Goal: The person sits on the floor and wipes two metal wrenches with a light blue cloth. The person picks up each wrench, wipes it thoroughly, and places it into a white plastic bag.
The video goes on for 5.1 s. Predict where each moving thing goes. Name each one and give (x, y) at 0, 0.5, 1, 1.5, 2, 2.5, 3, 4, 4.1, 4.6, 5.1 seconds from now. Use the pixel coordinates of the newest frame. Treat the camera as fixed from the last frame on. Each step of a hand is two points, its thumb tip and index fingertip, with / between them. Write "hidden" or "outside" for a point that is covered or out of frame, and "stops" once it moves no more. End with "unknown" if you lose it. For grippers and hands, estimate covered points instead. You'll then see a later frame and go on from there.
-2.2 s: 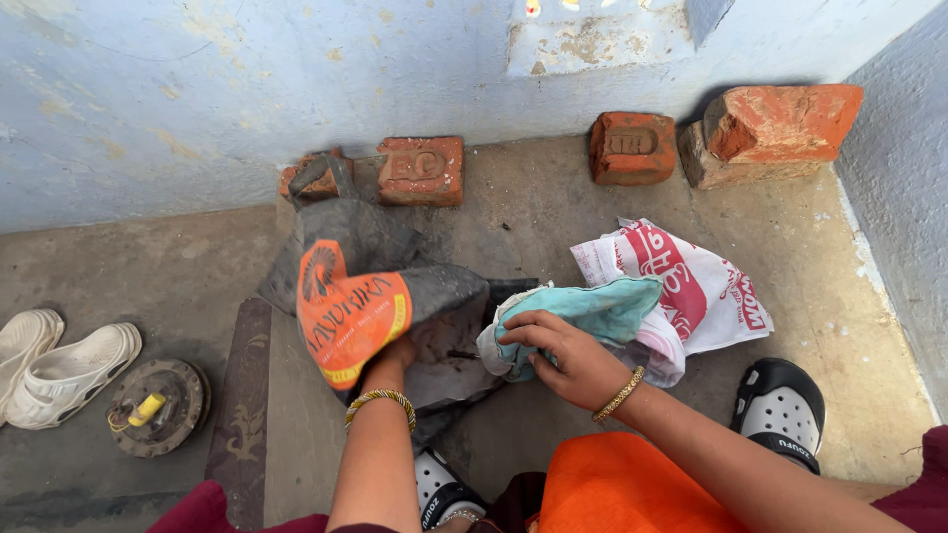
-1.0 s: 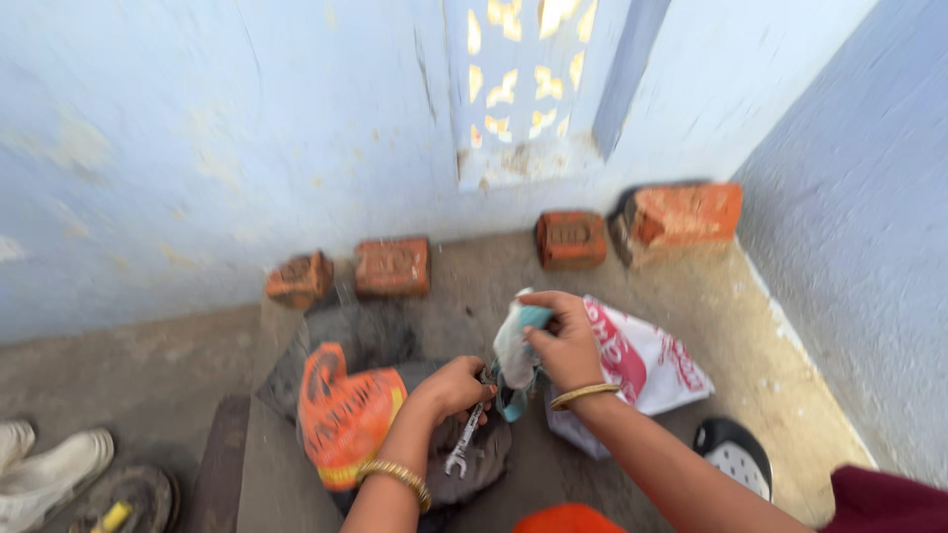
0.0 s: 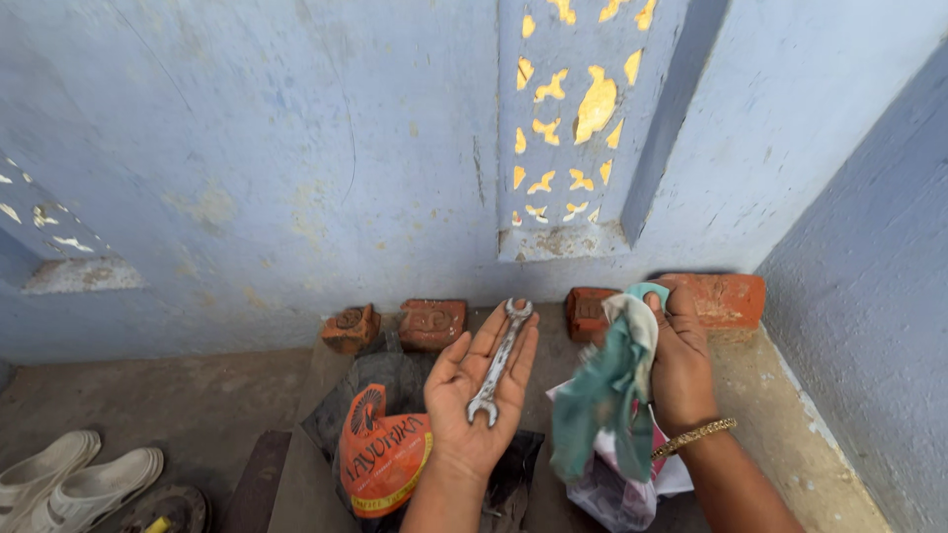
silver open-ended wrench: (499, 361) (539, 390) (533, 389) (502, 368) (535, 370) (526, 370) (509, 369) (530, 385) (548, 387) (509, 365) (568, 385)
light blue cloth: (612, 382) (564, 370) (555, 387) (519, 450) (569, 400) (554, 412) (527, 431) (559, 413) (580, 385) (530, 440) (605, 376)
left hand: (465, 337)/(510, 307) (502, 351)/(544, 328) (481, 342)/(541, 326) (445, 339)/(503, 315) (473, 332)/(535, 311) (471, 340)/(530, 317) (451, 333)/(514, 311) (468, 339)/(535, 313) (488, 343)/(557, 319) (446, 335)/(505, 307) (522, 344)/(570, 322)
right hand: (649, 295)/(633, 297) (540, 356)/(561, 341) (531, 364)/(553, 349) (492, 418)/(503, 400) (538, 374)/(550, 354) (524, 385)/(534, 368) (504, 404)/(517, 388) (531, 372)/(546, 358) (556, 348)/(574, 340) (500, 409)/(515, 397) (586, 331)/(605, 327)

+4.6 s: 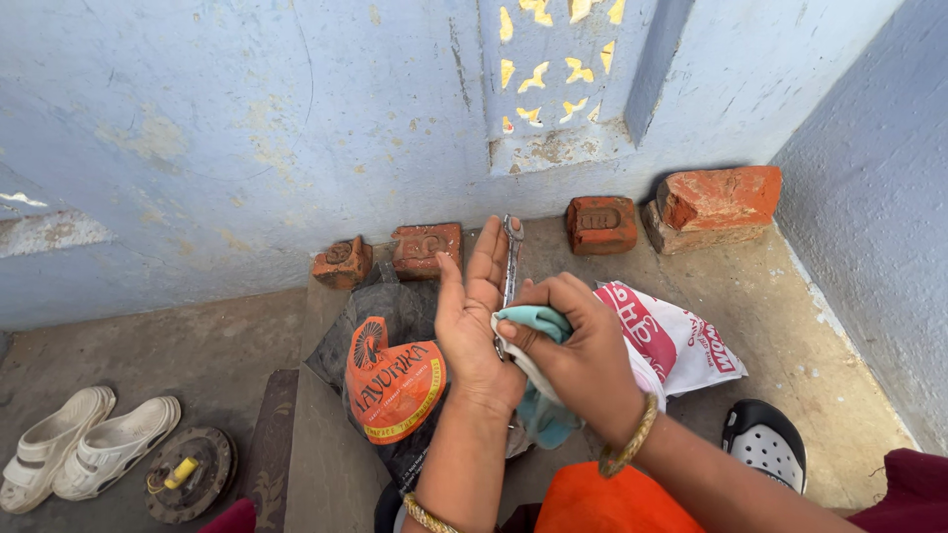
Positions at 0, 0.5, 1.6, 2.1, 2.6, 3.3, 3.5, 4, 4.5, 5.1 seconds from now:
silver open-ended wrench: (510, 284) (577, 300) (603, 288) (568, 285) (555, 317) (541, 351) (535, 349) (541, 303) (512, 289) (537, 308)
light blue cloth: (538, 363) (617, 286) (613, 312) (589, 320) (568, 341) (578, 365) (574, 355) (605, 279) (526, 351) (562, 317)
left hand: (434, 257)/(500, 220) (522, 260)/(575, 231) (618, 320)/(595, 218) (542, 257)/(524, 211) (516, 261)/(534, 224) (522, 301)/(546, 292) (510, 282)/(555, 276) (482, 266)/(544, 247) (453, 268)/(514, 245) (484, 259)/(543, 234)
right hand: (502, 333)/(518, 319) (594, 239)/(616, 232) (591, 269)/(600, 241) (575, 259)/(581, 250) (541, 292)/(538, 268) (543, 284)/(536, 270) (546, 281)/(536, 269) (565, 263)/(581, 240) (497, 338)/(506, 317) (535, 299)/(544, 280)

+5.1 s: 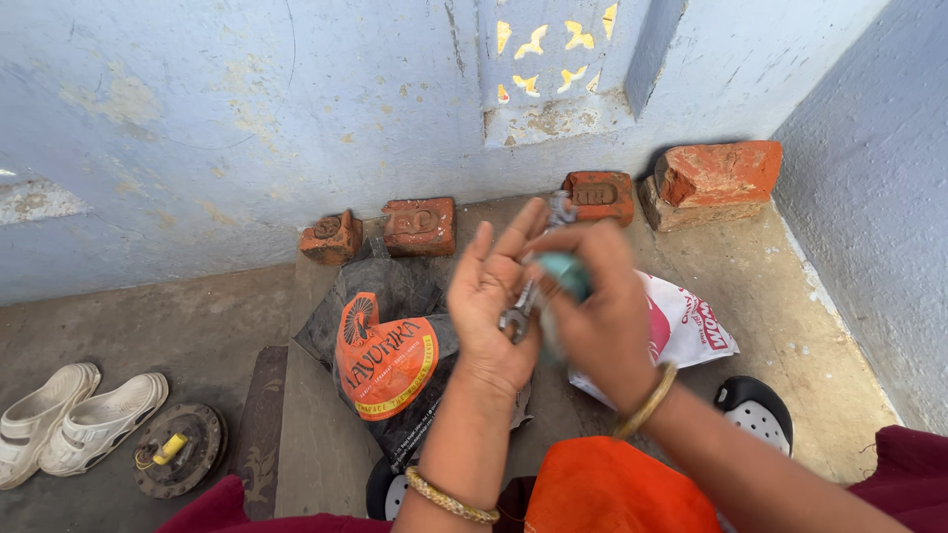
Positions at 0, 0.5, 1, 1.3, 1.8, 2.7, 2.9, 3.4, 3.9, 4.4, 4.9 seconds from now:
silver open-ended wrench: (532, 281) (557, 285) (527, 257) (559, 280) (547, 298) (488, 266) (518, 284) (501, 259) (549, 287) (501, 255) (521, 222)
light blue cloth: (558, 289) (595, 265) (541, 350) (606, 269) (584, 279) (514, 316) (552, 300) (522, 319) (584, 254) (526, 325) (550, 334)
left hand: (477, 229)/(539, 204) (499, 232)/(568, 211) (461, 232)/(522, 205) (491, 234)/(562, 213) (490, 234)/(557, 213) (421, 243)/(475, 221) (456, 238)/(519, 214) (429, 236)/(495, 205) (485, 237)/(555, 212) (433, 232)/(488, 197) (513, 231)/(520, 191)
right hand: (530, 271)/(540, 250) (570, 227)/(582, 208) (501, 305)/(506, 288) (577, 217)/(590, 196) (573, 219)/(590, 206) (499, 316)/(507, 292) (528, 271)/(544, 245) (502, 305)/(512, 280) (569, 234)/(583, 217) (500, 309)/(516, 291) (521, 283)/(524, 264)

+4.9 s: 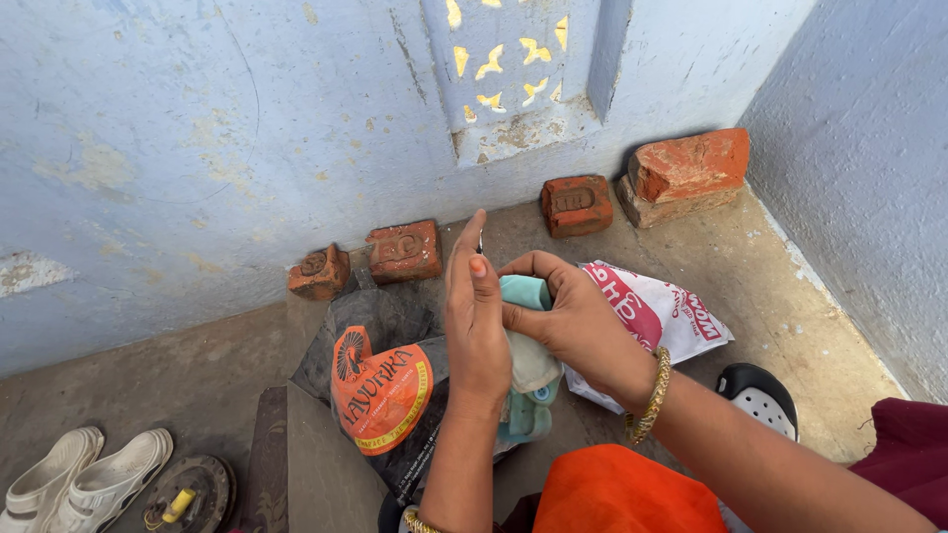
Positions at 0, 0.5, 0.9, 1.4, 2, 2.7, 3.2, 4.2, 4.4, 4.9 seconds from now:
silver open-ended wrench: (481, 249) (490, 272) (478, 282) (472, 289) (538, 328) (490, 263) (457, 268) (507, 307) stops
light blue cloth: (526, 352) (533, 345) (532, 349) (546, 305) (550, 300) (499, 322) (474, 333) (532, 250) (525, 259) (522, 258)
left hand: (470, 261)/(480, 216) (414, 264)/(444, 203) (393, 271)/(465, 211) (399, 280)/(452, 230) (453, 264)/(545, 226) (474, 284)/(464, 242) (394, 272)/(435, 238) (417, 255)/(499, 219) (410, 251)/(496, 213) (422, 257)/(498, 222)
right hand: (491, 306)/(494, 286) (497, 293)/(498, 267) (484, 308)/(483, 283) (532, 251)/(524, 241) (532, 237)/(524, 178) (516, 283)/(510, 212) (464, 340)/(452, 294) (520, 249)/(531, 201) (516, 255)/(532, 208) (517, 258)/(533, 211)

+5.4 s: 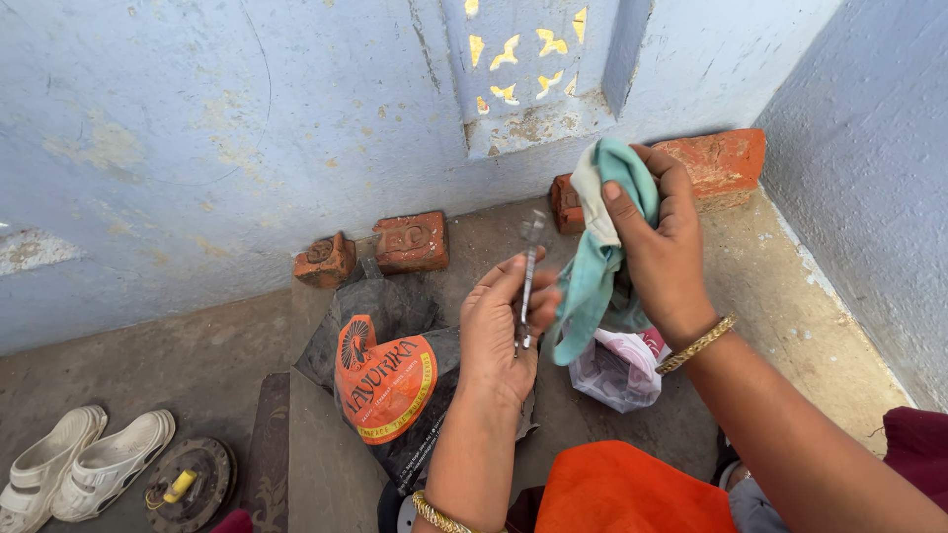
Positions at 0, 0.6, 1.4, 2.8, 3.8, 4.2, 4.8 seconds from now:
silver open-ended wrench: (527, 286) (581, 255) (608, 272) (605, 264) (562, 251) (517, 239) (518, 274)
light blue cloth: (604, 237) (563, 253) (610, 253) (627, 304) (597, 282) (592, 266) (553, 299)
left hand: (515, 254)/(532, 251) (582, 267)/(587, 298) (601, 266)/(598, 309) (598, 270)/(578, 296) (556, 259)/(537, 295) (521, 251)/(529, 239) (472, 237)/(528, 223)
right hand: (609, 188)/(627, 153) (579, 207)/(573, 199) (627, 186)/(605, 211) (617, 173)/(599, 228) (600, 198)/(587, 208) (612, 194)/(600, 192) (522, 271)/(541, 249)

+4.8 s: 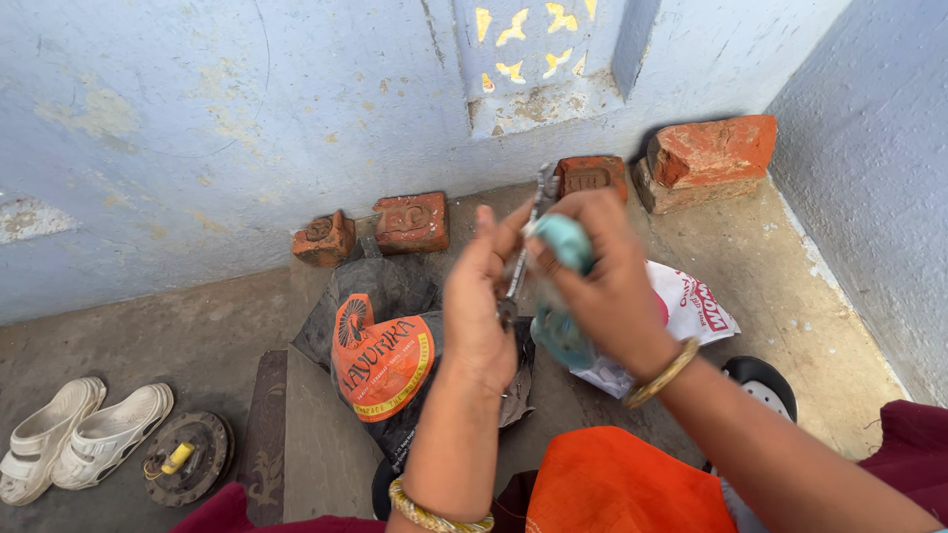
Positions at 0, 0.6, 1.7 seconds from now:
silver open-ended wrench: (524, 252) (552, 271) (564, 216)
light blue cloth: (560, 278) (581, 270) (568, 269)
left hand: (478, 211)/(536, 200) (505, 225)/(571, 209) (553, 177)/(584, 179)
right hand: (528, 248)/(549, 226) (553, 221)/(570, 205) (593, 206)/(584, 197)

